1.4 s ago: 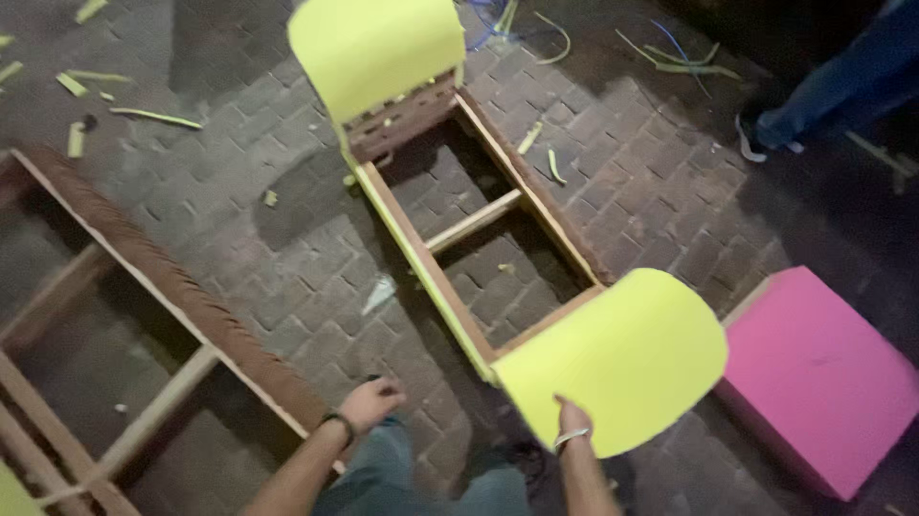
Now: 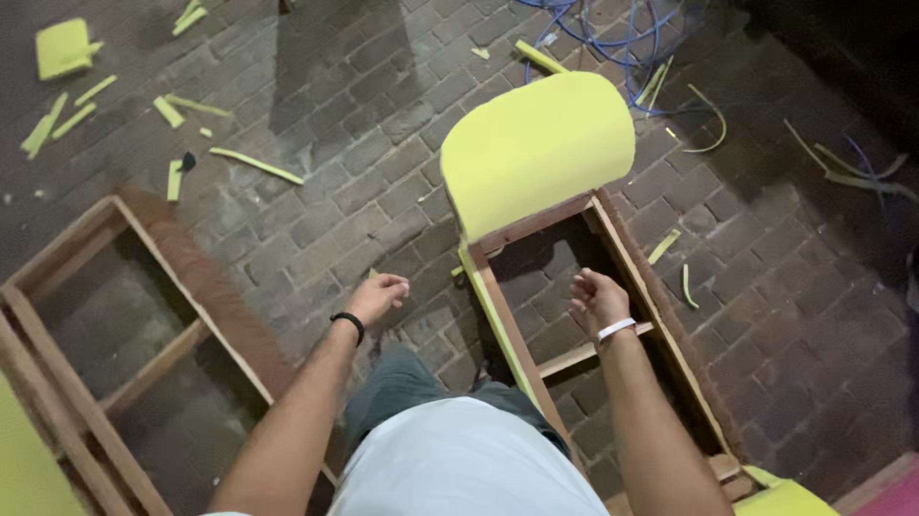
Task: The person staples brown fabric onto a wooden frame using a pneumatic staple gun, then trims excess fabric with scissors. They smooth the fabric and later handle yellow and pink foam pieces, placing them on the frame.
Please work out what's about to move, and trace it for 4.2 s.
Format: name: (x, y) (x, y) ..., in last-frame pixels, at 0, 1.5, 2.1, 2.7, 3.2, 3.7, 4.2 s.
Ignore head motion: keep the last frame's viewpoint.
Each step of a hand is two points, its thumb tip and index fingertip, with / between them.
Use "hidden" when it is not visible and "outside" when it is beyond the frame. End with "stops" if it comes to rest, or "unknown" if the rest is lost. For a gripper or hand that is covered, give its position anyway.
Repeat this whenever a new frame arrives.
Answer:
small wooden bench frame with yellow foam armrests: (589, 333) (579, 319) (538, 384) (475, 445) (481, 420) stops
left hand: (407, 284)/(410, 281) (474, 167)/(470, 181) (402, 212)/(405, 223) (301, 337)/(308, 355) (290, 318)/(296, 314) (296, 242)/(309, 242) (305, 181)/(320, 183)
right hand: (585, 270)/(580, 278) (421, 317)/(415, 317) (347, 387)/(350, 380) (275, 413)/(280, 405) (322, 393)/(327, 383) (348, 328)/(351, 320) (355, 274)/(360, 271)

